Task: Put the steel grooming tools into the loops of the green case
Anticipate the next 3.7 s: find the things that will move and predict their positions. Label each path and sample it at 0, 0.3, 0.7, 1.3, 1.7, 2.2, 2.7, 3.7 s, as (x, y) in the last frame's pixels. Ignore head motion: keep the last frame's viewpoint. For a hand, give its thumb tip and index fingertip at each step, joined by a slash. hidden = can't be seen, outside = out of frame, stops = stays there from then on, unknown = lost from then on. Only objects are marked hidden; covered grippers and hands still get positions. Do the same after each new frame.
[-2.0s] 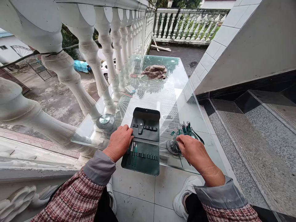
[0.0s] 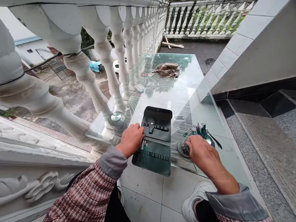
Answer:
slim steel grooming tool: hidden (188, 140) (162, 138) (151, 138) (149, 140) stops
right hand: (189, 142)/(190, 145) (186, 136)/(185, 133) (158, 136)/(160, 134) (150, 134)/(152, 132) (148, 135)/(151, 133) stops

